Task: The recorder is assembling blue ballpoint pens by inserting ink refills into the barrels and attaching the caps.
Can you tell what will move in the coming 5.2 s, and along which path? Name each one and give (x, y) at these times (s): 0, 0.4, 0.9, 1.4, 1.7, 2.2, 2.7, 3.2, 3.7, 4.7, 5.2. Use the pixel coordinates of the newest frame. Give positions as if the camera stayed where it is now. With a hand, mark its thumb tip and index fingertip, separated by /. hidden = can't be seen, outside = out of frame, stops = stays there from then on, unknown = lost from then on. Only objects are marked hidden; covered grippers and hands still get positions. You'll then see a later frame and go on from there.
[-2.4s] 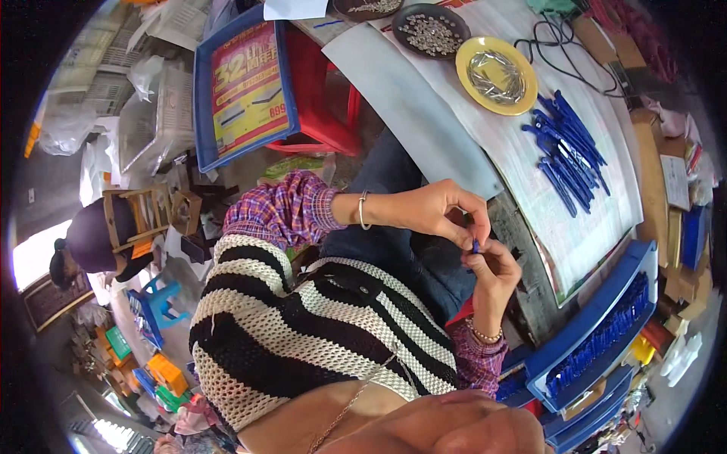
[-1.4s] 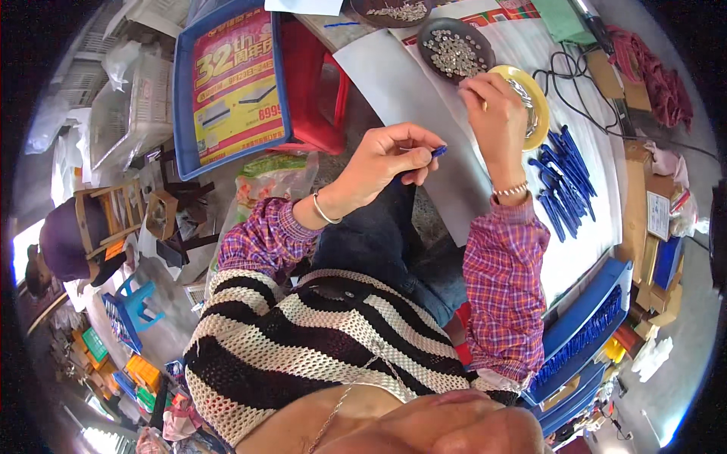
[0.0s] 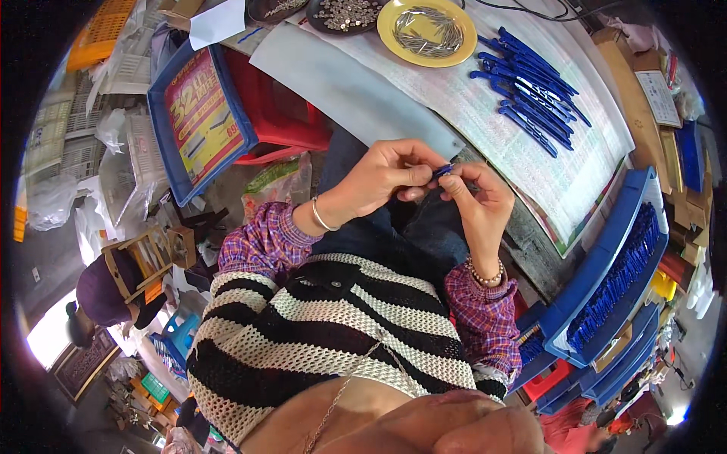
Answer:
blue plastic pen piece: (442, 171) (442, 166) (446, 165) (466, 168) (455, 162) (452, 156) (308, 89) (374, 105) (461, 177) (460, 187) (477, 223)
left hand: (431, 173)/(444, 171) (428, 167)/(442, 160) (432, 166)/(446, 161) (447, 171)/(459, 165) (441, 167)/(451, 160) (444, 161)/(454, 154) (322, 93)/(326, 88) (420, 119)/(419, 118) (450, 173)/(457, 169) (448, 187)/(456, 184) (456, 217)/(470, 199)
right hand: (446, 177)/(448, 172) (450, 170)/(447, 168) (451, 170)/(452, 162) (482, 164)/(482, 155) (472, 160)/(467, 160) (463, 151)/(457, 174) (472, 169)/(461, 182) (457, 179)/(450, 169) (464, 187)/(467, 174) (466, 194)/(465, 185) (484, 240)/(487, 231)

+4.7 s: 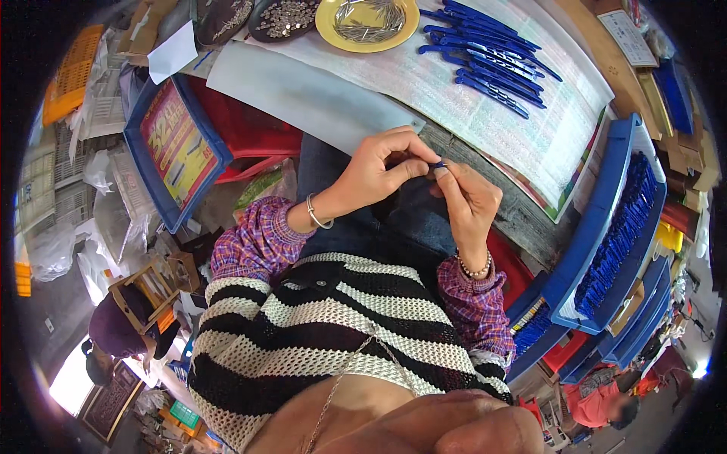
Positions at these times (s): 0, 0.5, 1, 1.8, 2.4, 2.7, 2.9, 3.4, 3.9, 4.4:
blue plastic pen piece: (436, 166) (458, 199) (565, 362) (479, 359) (478, 364) (474, 364) hidden hidden hidden hidden
left hand: (424, 168)/(432, 163) (434, 197)/(446, 175) (454, 177)/(465, 168) (459, 180)/(469, 173) (452, 179)/(463, 172) (454, 179)/(465, 172) (448, 180)/(459, 175) (426, 117)/(439, 110) (378, 28)/(388, 17) (385, 32)/(389, 24)
right hand: (444, 172)/(442, 163) (466, 215)/(468, 206) (564, 367)/(568, 360) (489, 362)/(489, 362) (488, 362)/(486, 365) (482, 364)/(482, 364) (489, 362)/(490, 360) (584, 365)/(589, 359) (559, 108)/(562, 82) (513, 120)/(515, 105)

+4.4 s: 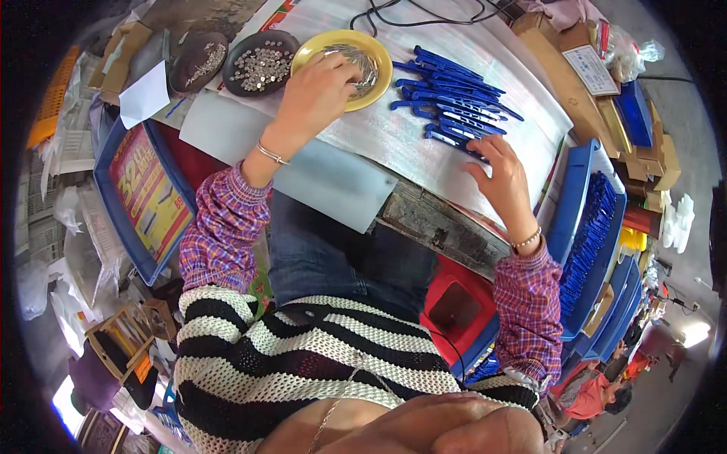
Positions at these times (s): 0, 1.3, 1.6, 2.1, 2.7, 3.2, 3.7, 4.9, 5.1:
blue plastic pen piece: (459, 142) (474, 164) (499, 214) (451, 230) (442, 232) (436, 234) (442, 235) (413, 241) (415, 241)
thin silver metal insert: hidden hidden hidden (434, 210) (432, 226) (429, 228) hidden (397, 231) (400, 230)
left hand: (351, 86)/(355, 77) (334, 92)/(354, 83) (360, 124)/(378, 115) (427, 210)/(433, 201) (425, 226)/(428, 218) (428, 227)/(426, 218) (432, 233)/(434, 226) (197, 66)/(197, 58) (202, 65)/(201, 62)
right hand: (473, 164)/(475, 149) (494, 180)/(497, 172) (504, 217)/(507, 208) (451, 239)/(456, 225) (443, 240)/(448, 228) (435, 242)/(440, 231) (438, 242)/(442, 230) (409, 251)/(411, 239) (411, 250)/(412, 239)

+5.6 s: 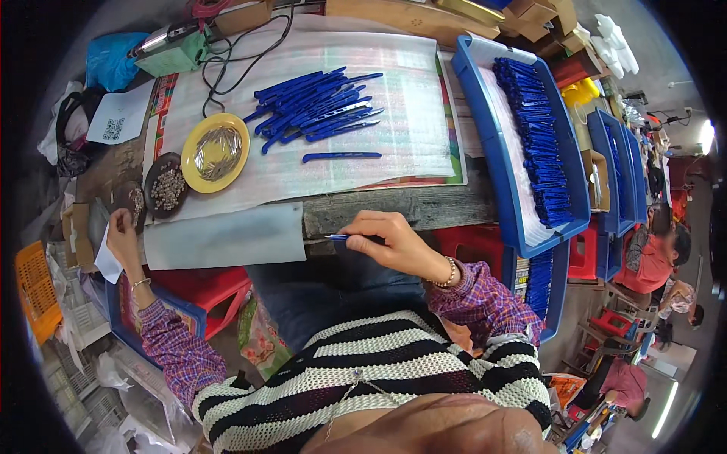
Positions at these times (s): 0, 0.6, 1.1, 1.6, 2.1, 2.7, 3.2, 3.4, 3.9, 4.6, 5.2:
blue plastic pen piece: (345, 237) (349, 235) (340, 242) (343, 243) (341, 247) (341, 231) (323, 235) (267, 249) (216, 255) (253, 226) (289, 227)
left hand: (124, 213)/(123, 210) (177, 210)/(183, 204) (328, 236)/(330, 236) (337, 241)/(338, 238) (337, 245)/(337, 245) (333, 241)/(334, 228) (320, 246)/(317, 235) (270, 253)/(269, 243) (213, 261)/(217, 252) (247, 234)/(250, 226) (283, 238)/(285, 226)
right hand: (350, 243)/(345, 234) (358, 237)/(349, 225) (358, 236)/(354, 232) (361, 238)/(353, 232) (358, 240)/(350, 237) (360, 222)/(351, 219) (330, 243)/(328, 228) (308, 251)/(300, 234) (199, 192)/(185, 192) (278, 224)/(277, 218) (295, 229)/(294, 222)

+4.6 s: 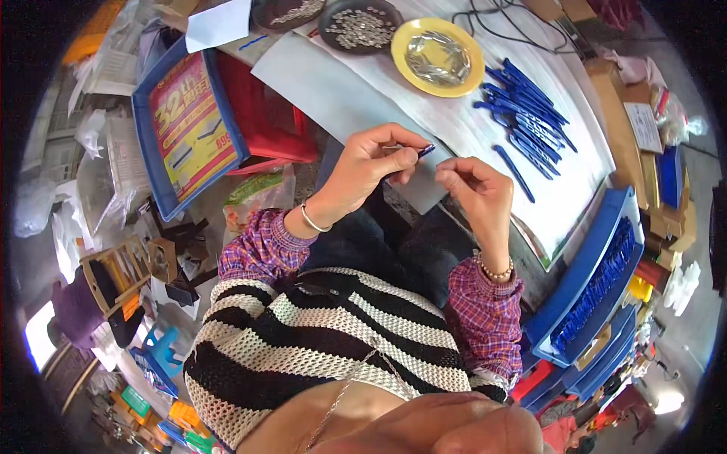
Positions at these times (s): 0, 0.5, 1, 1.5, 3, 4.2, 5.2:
blue plastic pen piece: (425, 151) (447, 184) (453, 196) (455, 190) (425, 163) (432, 226) (442, 241)
left hand: (413, 151)/(420, 147) (436, 187)/(444, 179) (441, 196)/(449, 194) (440, 190)/(450, 185) (408, 158)/(420, 154) (423, 221)/(430, 219) (435, 240)/(443, 235)
right hand: (442, 172)/(443, 165) (451, 191)/(452, 184) (454, 200)/(456, 192) (459, 194)/(459, 186) (494, 193)/(487, 187) (482, 217)/(478, 207) (454, 249)/(452, 243)

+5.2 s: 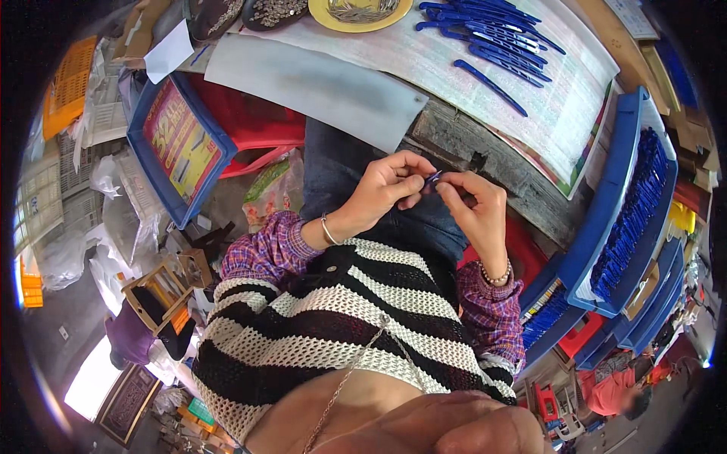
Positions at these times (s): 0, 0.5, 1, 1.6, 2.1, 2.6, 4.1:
blue plastic pen piece: (433, 180) (433, 173) (477, 196) (513, 330) hidden hidden hidden
left hand: (423, 180)/(433, 174) (422, 173)/(429, 167) (464, 195)/(473, 185) (470, 234)/(485, 224) (434, 220)/(445, 217) (457, 229)/(470, 225) (318, 89)/(328, 79)
right hand: (447, 186)/(445, 180) (442, 182)/(442, 184) (488, 209)/(490, 198) (548, 322)/(539, 311) (516, 340)/(512, 342) (528, 353)/(528, 355) (518, 83)/(515, 72)

